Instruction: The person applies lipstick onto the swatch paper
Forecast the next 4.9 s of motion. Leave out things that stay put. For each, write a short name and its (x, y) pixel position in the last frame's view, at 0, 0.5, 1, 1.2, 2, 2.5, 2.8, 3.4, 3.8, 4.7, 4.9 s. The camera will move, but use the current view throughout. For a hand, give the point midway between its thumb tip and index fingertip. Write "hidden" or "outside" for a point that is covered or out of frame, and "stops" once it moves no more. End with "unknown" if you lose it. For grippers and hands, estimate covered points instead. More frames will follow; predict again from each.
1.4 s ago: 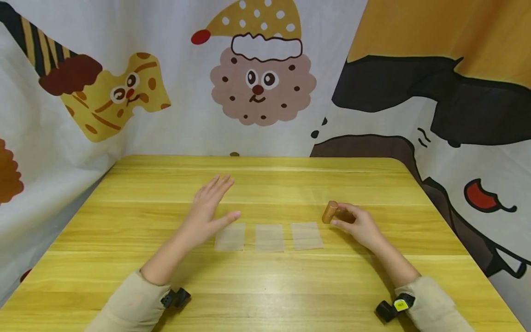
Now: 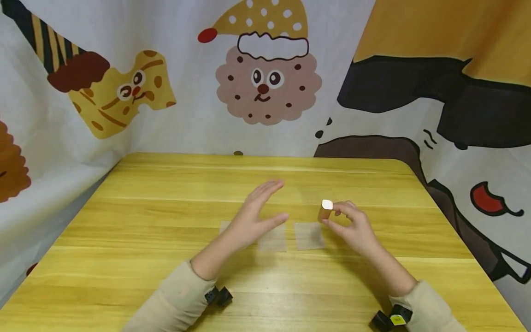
copper lipstick tube with red tip: (324, 218) (319, 225) (314, 235) (314, 238) (315, 239) (315, 232) (314, 229) (315, 216) stops
copper lipstick cap: (326, 208) (319, 215) (309, 227) (305, 229) (303, 232) (298, 224) (295, 220) (240, 180) (232, 175) (214, 174) (212, 176)
left hand: (288, 199) (300, 212) (307, 226) (309, 231) (305, 232) (299, 225) (295, 224) (238, 179) (228, 174) (213, 170) (212, 173)
right hand: (327, 218) (322, 225) (315, 237) (312, 240) (311, 240) (310, 232) (311, 230) (318, 221) stops

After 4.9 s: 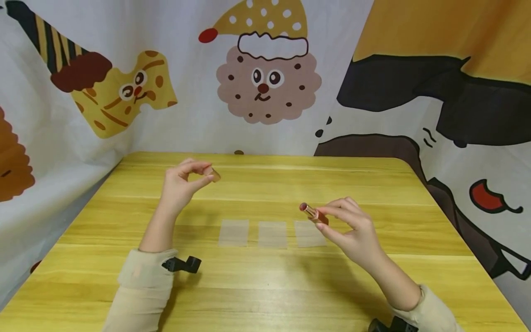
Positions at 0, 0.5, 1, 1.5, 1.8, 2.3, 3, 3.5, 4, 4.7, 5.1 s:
copper lipstick cap: (212, 174) (210, 183) (209, 189) (211, 196) (213, 199) (213, 203) stops
left hand: (213, 171) (211, 179) (211, 187) (213, 193) (215, 197) (216, 201) (217, 200) (212, 186) (217, 176) (242, 185) (265, 198)

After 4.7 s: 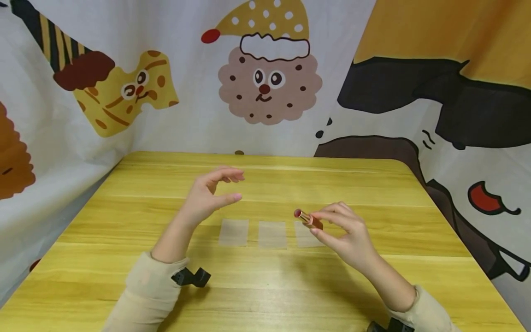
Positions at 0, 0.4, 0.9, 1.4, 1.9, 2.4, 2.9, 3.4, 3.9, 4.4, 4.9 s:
left hand: (244, 185) (266, 197) (288, 214) (299, 221) (301, 223) (301, 223) (302, 222) (303, 224) (303, 224) (302, 224) (299, 221)

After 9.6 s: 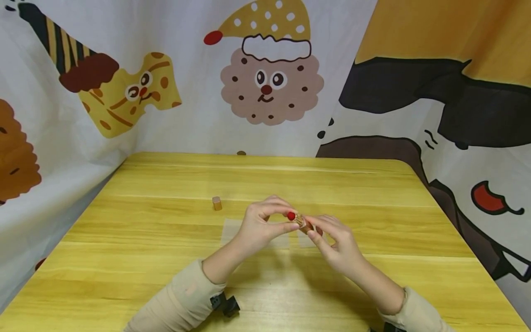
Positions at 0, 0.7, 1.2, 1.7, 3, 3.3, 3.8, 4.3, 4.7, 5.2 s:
copper lipstick tube with red tip: (301, 223) (301, 223) (302, 221) (303, 219) (301, 220) (300, 221) (298, 223) (293, 219) (280, 215) (266, 215)
left hand: (300, 223) (300, 223) (287, 216) (262, 213) (234, 226) (233, 229) stops
right hand: (306, 226) (308, 229) (310, 227) (310, 227) (308, 227) (306, 227) (305, 229) (300, 225) (288, 221) (273, 219)

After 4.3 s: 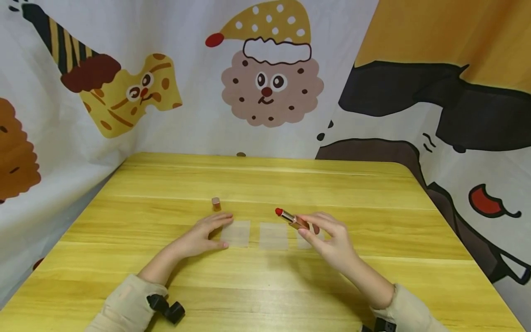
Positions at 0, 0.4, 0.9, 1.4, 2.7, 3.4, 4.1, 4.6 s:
copper lipstick tube with red tip: (293, 219) (280, 216) (266, 216) (258, 215) (248, 223) (248, 227) stops
right hand: (299, 226) (288, 222) (272, 220) (264, 218) (251, 224) (250, 227) (249, 228) (252, 231)

